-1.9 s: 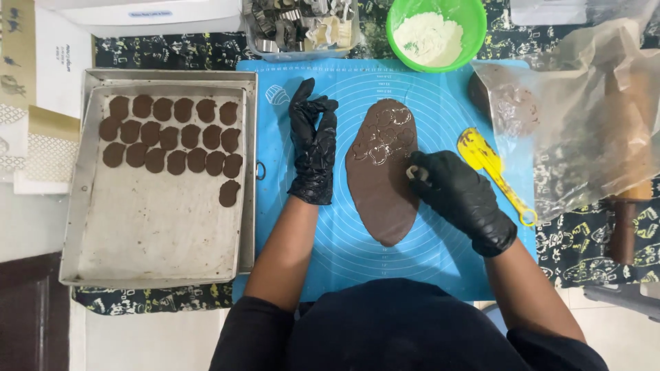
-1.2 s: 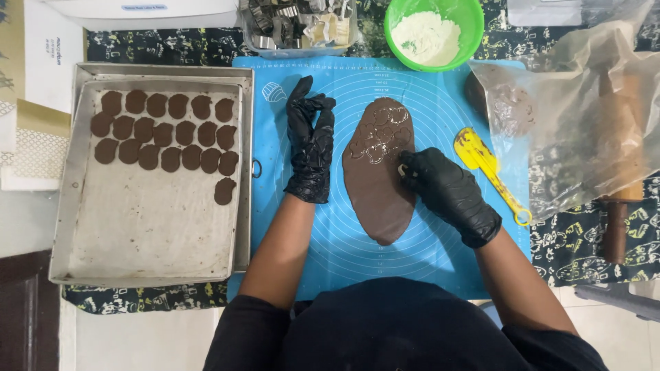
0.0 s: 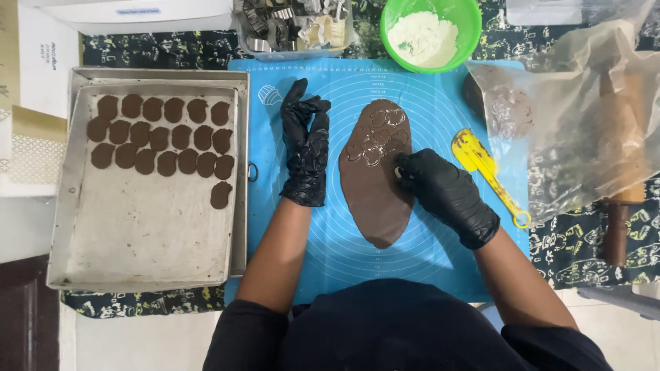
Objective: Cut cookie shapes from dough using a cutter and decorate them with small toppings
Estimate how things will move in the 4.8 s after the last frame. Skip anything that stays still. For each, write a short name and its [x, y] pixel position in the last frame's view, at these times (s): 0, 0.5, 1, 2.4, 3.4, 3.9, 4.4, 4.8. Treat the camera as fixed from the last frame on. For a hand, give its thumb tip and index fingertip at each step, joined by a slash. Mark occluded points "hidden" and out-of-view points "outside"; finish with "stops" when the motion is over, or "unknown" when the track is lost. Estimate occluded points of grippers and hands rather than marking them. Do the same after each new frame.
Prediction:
small metal cookie cutter: [399, 173] [442, 152] [392, 173] [382, 176] [389, 174] [404, 157] [364, 179] [363, 178]
right hand: [402, 182]/[400, 164] [442, 152]/[440, 137] [388, 186]/[391, 155] [379, 186]/[378, 171] [381, 186]/[384, 156] [398, 170]/[405, 135] [355, 186]/[360, 164] [362, 192]/[363, 174]

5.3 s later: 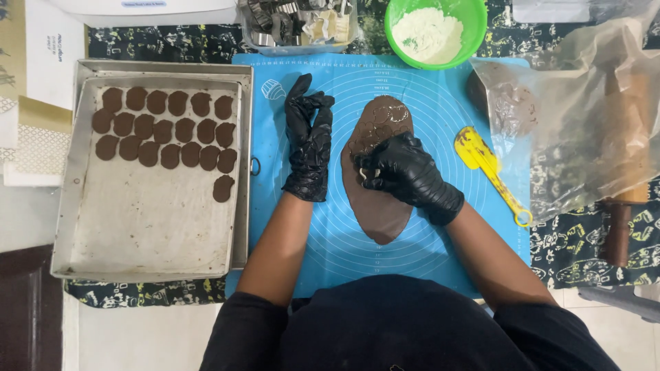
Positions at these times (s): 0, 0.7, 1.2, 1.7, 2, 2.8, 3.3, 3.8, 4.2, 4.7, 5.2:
small metal cookie cutter: [363, 173] [363, 174] [368, 172] [454, 117] [426, 136] [348, 170] [342, 169] [342, 170] [342, 171] [344, 171] [359, 157]
left hand: [322, 109]/[311, 79] [327, 110]/[308, 78] [320, 106]/[308, 79] [330, 112]/[308, 81] [317, 103]/[307, 79] [322, 104]/[304, 78] [323, 106]/[305, 80] [322, 104]/[303, 79] [313, 106]/[302, 83] [298, 99]/[303, 80] [301, 98]/[306, 78]
right hand: [361, 177]/[367, 167] [366, 182]/[368, 164] [366, 180]/[366, 159] [454, 107]/[448, 88] [424, 148]/[443, 133] [347, 173]/[343, 151] [347, 174]/[336, 153] [350, 174]/[340, 157] [348, 174]/[348, 160] [346, 181]/[347, 166] [349, 171]/[356, 146]

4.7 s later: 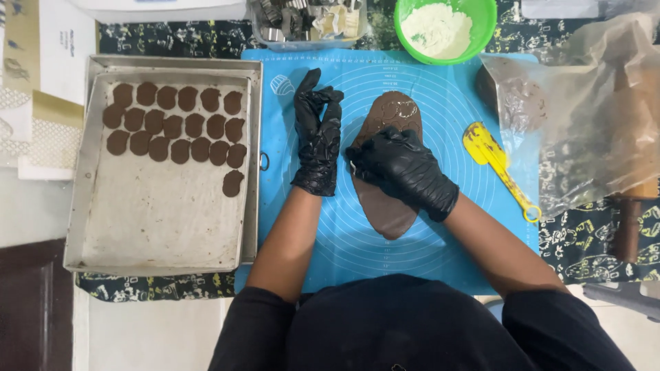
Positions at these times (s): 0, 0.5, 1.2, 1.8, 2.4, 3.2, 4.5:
small metal cookie cutter: [354, 166] [369, 152] hidden hidden [422, 172] [413, 190] [410, 188]
left hand: [306, 95]/[312, 77] [310, 94]/[315, 74] [333, 99]/[314, 74] stops
right hand: [355, 176]/[356, 161] [359, 165]/[366, 141] [440, 28]/[447, 19] [436, 39]/[451, 37] [425, 182]/[422, 151] [417, 196]/[413, 171] [415, 197]/[413, 176]

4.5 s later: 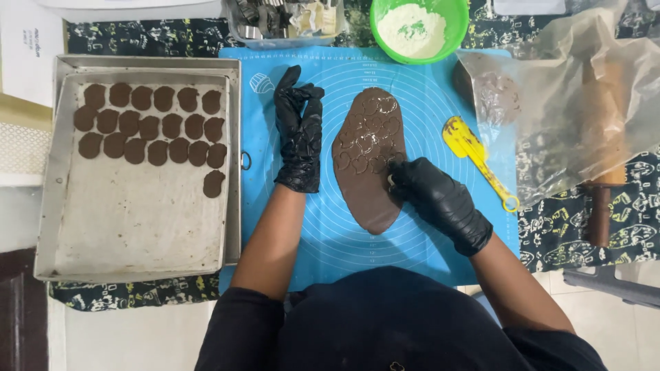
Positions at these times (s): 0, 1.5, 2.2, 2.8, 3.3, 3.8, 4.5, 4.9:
small metal cookie cutter: [392, 181] [377, 186] [374, 185] [390, 179] [433, 23] [402, 94] [361, 187] [356, 185]
right hand: [397, 190]/[394, 169] [377, 196]/[374, 172] [378, 189]/[369, 170] [384, 184]/[383, 168] [432, 30]/[434, 14] [418, 42]/[428, 35] [365, 198]/[359, 170] [361, 195]/[354, 171]

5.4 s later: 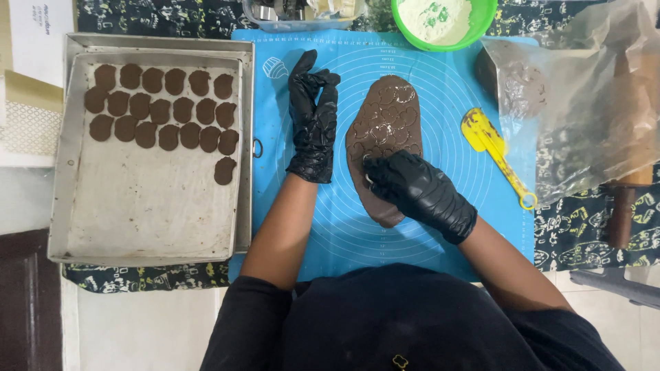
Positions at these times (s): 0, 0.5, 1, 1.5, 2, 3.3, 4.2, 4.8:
small metal cookie cutter: [369, 178] [368, 179] [411, 169] [371, 202] [367, 202] [451, 136] [411, 181] [391, 203]
right hand: [378, 185]/[366, 167] [372, 178]/[368, 170] [406, 175]/[405, 157] [381, 214]/[373, 187] [387, 208]/[365, 195] [453, 139]/[461, 127] unknown

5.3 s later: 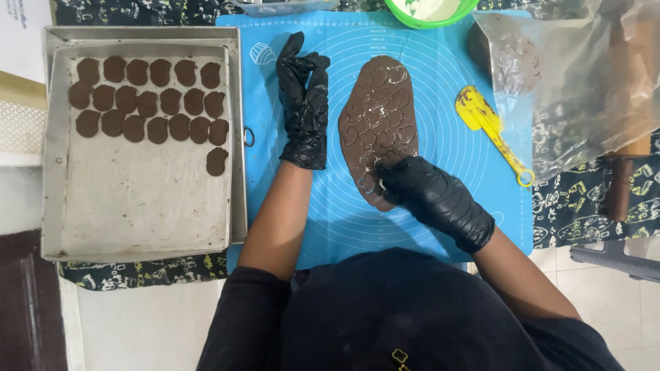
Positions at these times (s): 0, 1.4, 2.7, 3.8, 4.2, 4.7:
small metal cookie cutter: [382, 185] [416, 178] [403, 180] stops
left hand: [313, 65]/[297, 39] [316, 65]/[300, 38] [320, 65]/[301, 38] [295, 67]/[302, 40] [304, 60]/[300, 39] [319, 65]/[301, 40]
right hand: [390, 195]/[381, 179] [414, 185]/[410, 158] [414, 193]/[406, 166] [418, 188]/[406, 175] [416, 187]/[406, 169] [404, 187]/[402, 169]

